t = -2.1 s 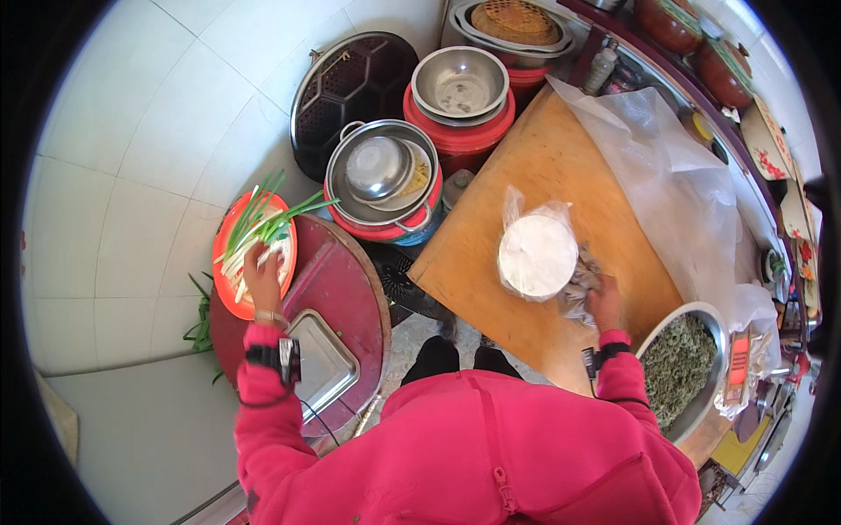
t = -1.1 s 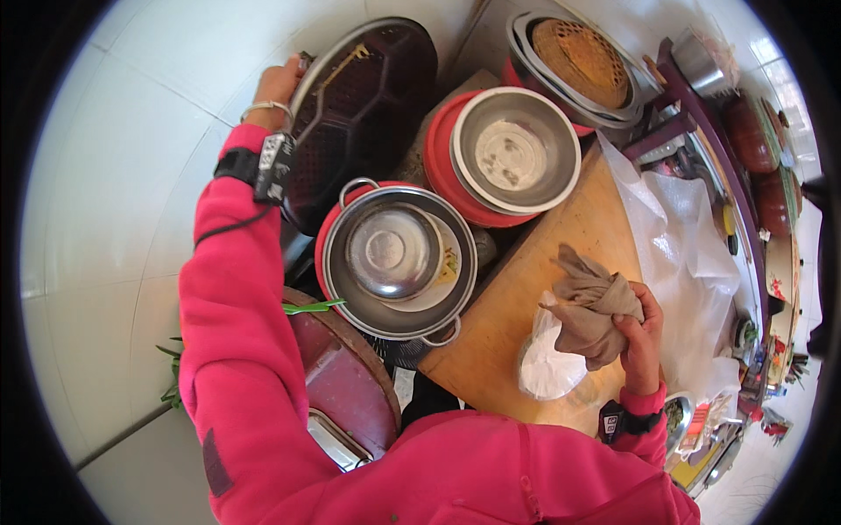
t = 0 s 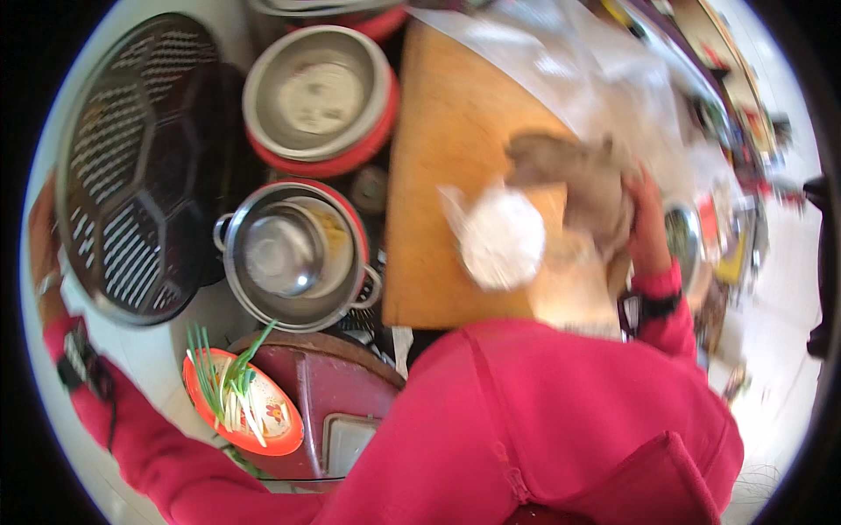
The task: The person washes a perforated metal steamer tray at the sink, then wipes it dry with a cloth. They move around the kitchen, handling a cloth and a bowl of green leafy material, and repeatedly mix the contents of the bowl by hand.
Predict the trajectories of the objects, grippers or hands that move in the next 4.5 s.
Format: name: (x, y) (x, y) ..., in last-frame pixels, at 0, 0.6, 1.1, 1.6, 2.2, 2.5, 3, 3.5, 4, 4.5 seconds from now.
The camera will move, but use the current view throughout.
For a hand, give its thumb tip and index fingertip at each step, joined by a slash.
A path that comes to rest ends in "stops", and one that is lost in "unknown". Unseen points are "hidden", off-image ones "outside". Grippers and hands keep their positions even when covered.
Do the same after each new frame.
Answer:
perforated metal steamer tray: (142, 171) (206, 250) (590, 469) (556, 362) (510, 249) (502, 252) (498, 264) (494, 257) stops
brown wiping cloth: (578, 184) (565, 221) (565, 221) (566, 230) (494, 298) (545, 195) (470, 161) (529, 254) (561, 280) (490, 345)
round white item in clear plastic bag: (501, 238) (500, 247) (486, 143) (534, 109) stops
right hand: (626, 183)/(617, 158) (524, 273)/(524, 261) (481, 167)/(472, 159) (550, 215)/(554, 193) (482, 292)/(470, 286) (531, 194)/(525, 180) (472, 165)/(464, 155) (536, 252)/(525, 238) (557, 271)/(556, 256) (495, 367)/(487, 356)

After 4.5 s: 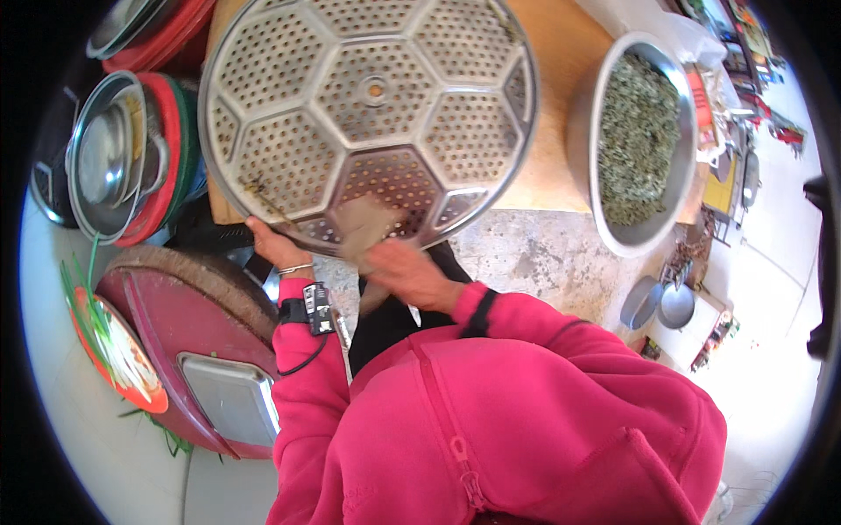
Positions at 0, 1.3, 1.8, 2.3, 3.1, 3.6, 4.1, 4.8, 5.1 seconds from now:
perforated metal steamer tray: (371, 105) (372, 96) (105, 91) hidden (74, 129) (78, 143) hidden hidden hidden
brown wiping cloth: (368, 234) (531, 69) (482, 109) (478, 108) (495, 116) (489, 63) outside (510, 169) (518, 227)
left hand: (248, 216)/(262, 211) (237, 201)/(236, 195) unknown
right hand: (393, 270)/(378, 253) (536, 75)/(542, 58) (489, 98)/(481, 73) (492, 102)/(484, 81) (519, 116)/(512, 99) (521, 72)/(520, 50) (321, 17)/outside (505, 191)/(523, 162) (512, 243)/(512, 222)

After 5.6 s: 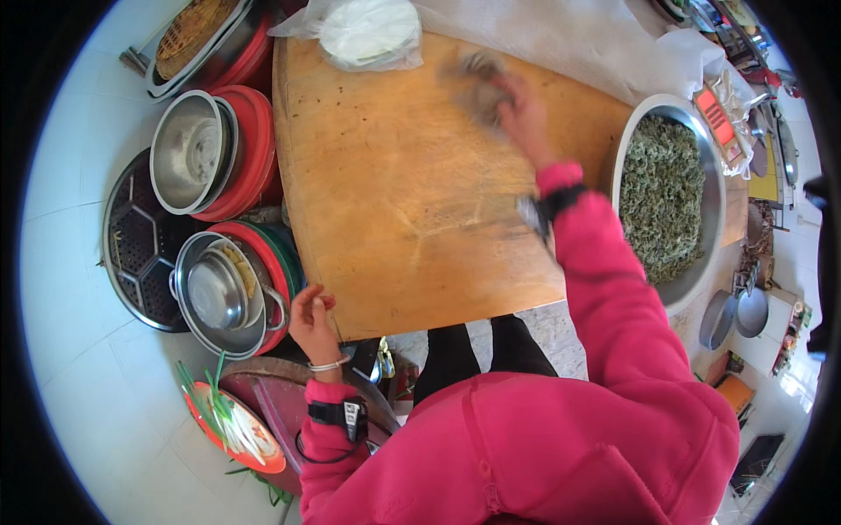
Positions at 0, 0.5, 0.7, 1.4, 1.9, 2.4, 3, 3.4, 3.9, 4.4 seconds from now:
brown wiping cloth: (481, 89) (325, 175) (420, 310) (699, 265) (630, 171) (713, 257) (701, 172) stops
large steel bowl of chopped greens: (665, 197) (665, 197) (665, 197) (615, 196) (440, 211) (411, 184) (449, 192) stops
wooden grater with orange plate: (715, 115) (715, 115) (715, 115) (715, 115) (715, 115) (715, 115) (698, 121) (697, 169) (686, 187) (701, 172)
wooden grater with blue plate: hidden hidden hidden (707, 178) (707, 178) (707, 178) (707, 178) (705, 186) (702, 196) (728, 160)
large cream cloth: hidden hidden hidden (730, 106) (730, 106) (730, 106) (730, 106) (730, 106) (730, 106) (724, 90)
left hand: (320, 298)/(318, 287) (336, 308)/(336, 299) (359, 274)/(357, 259) (503, 195)/(499, 192) (339, 309)/(342, 293) (282, 220)/(274, 223) (683, 197)/(674, 197) (685, 159)/(673, 160) (681, 178)/(672, 175) (694, 153)/(690, 149)
right hand: (495, 112)/(489, 91) (314, 214)/(309, 210) (416, 332)/(410, 327) (696, 262)/(694, 254) (610, 213)/(610, 199) (701, 245)/(705, 236) (708, 135)/(708, 131) (704, 175)/(707, 161) (729, 143)/(737, 130) (736, 103)/(734, 89)

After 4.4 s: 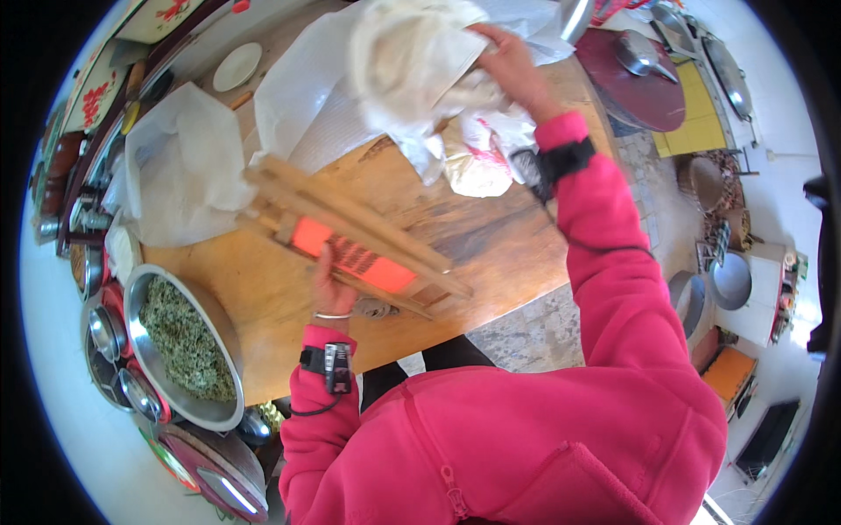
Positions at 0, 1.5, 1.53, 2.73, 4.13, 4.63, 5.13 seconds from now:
wooden grater with orange plate: (352, 257) (252, 514) (250, 514) (255, 496) outside outside outside
wooden grater with blue plate: (368, 226) (237, 515) (236, 515) (237, 495) (329, 519) (330, 522) outside
large cream cloth: (414, 63) (239, 488) (237, 489) (242, 476) (334, 505) (332, 506) outside
white plastic bag of flour: (484, 152) (307, 156) (272, 189) (143, 419) (166, 448) hidden hidden
round dark red wooden lid: (217, 472) (217, 472) (217, 472) (217, 472) (251, 472) stops
orange floral plate with scallions: (167, 462) (167, 462) (167, 462) (167, 462) (167, 462) (167, 462) (202, 470)
left hand: (322, 243)/(340, 227) (244, 522)/(240, 512) (243, 521)/(239, 512) (254, 502)/(250, 494) outside/(340, 523) outside/(339, 524) outside
right hand: (466, 59)/(460, 38) (282, 160)/(309, 123) (230, 208)/(259, 163) (132, 408)/(125, 399) (165, 441)/(161, 444) (191, 468)/(188, 447) (196, 462)/(191, 447)

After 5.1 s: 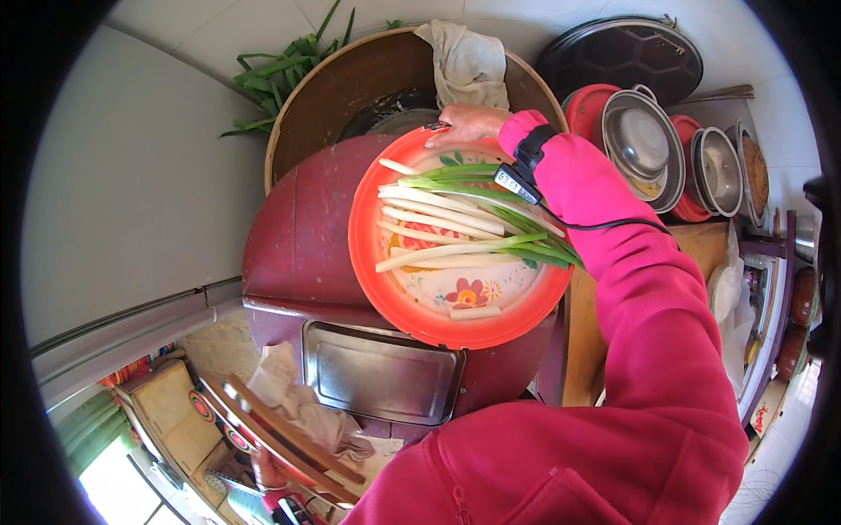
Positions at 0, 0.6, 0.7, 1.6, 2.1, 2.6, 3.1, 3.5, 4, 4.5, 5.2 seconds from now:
wooden grater with orange plate: (279, 444) (329, 71) (360, 90) (439, 107) hidden hidden hidden hidden hidden hidden hidden
wooden grater with blue plate: (297, 430) (337, 41) (375, 59) hidden hidden hidden hidden hidden hidden hidden hidden
large cream cloth: (309, 413) (282, 38) (335, 50) (376, 117) (376, 117) hidden hidden hidden hidden hidden hidden
round dark red wooden lid: (394, 286) (394, 286) (394, 286) (409, 288) (408, 288) (390, 276) (390, 306) (371, 272) (468, 402) stops
orange floral plate with scallions: (460, 236) (468, 234) (470, 230) (466, 260) stops
small off-white rag: (468, 66) (468, 66) (468, 66) (473, 72) (493, 105) hidden hidden hidden hidden hidden hidden
left hand: (256, 442)/(268, 426) (312, 81)/(274, 57) (350, 92)/(327, 67) (321, 417)/(337, 413) (310, 412)/(328, 411) (242, 355)/(258, 342) (284, 345)/(276, 334) (310, 364)/(320, 368) (579, 473)/(595, 468) (627, 448)/(643, 439) (613, 445)/(623, 440)
right hand: (432, 152)/(450, 131) (424, 148)/(442, 131) (424, 150)/(442, 132) (446, 69)/(458, 64) (512, 70)/(510, 87) (607, 421)/(584, 400) (479, 390)/(486, 376) (504, 475)/(507, 454) (585, 488)/(599, 483) (625, 486)/(634, 479) (595, 480)/(606, 474)

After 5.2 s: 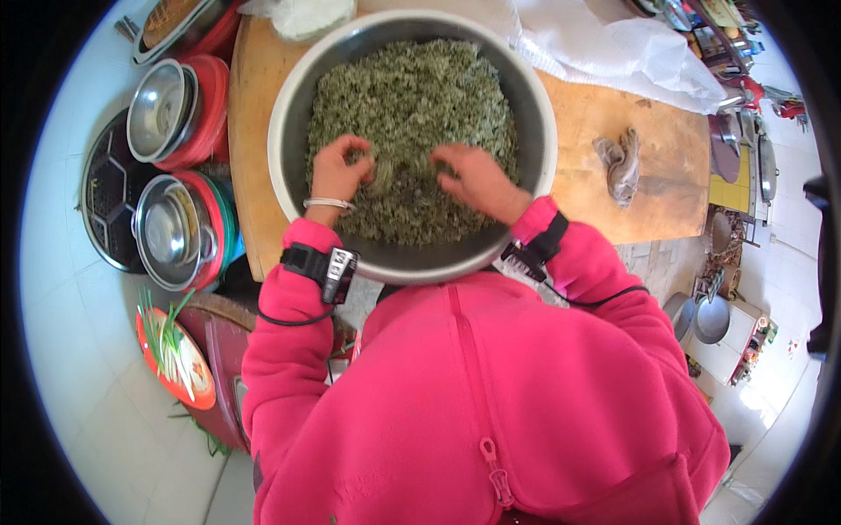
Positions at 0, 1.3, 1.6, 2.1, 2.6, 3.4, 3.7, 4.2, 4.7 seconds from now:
left hand: (367, 161)/(365, 142) (362, 143)/(370, 116) (352, 147)/(318, 111) (352, 146)/(348, 110) (357, 168)/(354, 128) (346, 135)/(315, 109) (377, 112)/(348, 114) (348, 119)/(339, 79) (334, 119)/(343, 97)
right hand: (443, 176)/(433, 157) (454, 114)/(461, 108) (466, 122)/(477, 101) (449, 123)/(442, 94) (469, 140)/(462, 115) (463, 108)/(471, 83) (433, 99)/(456, 103) (457, 94)/(446, 85) (445, 105)/(437, 74)

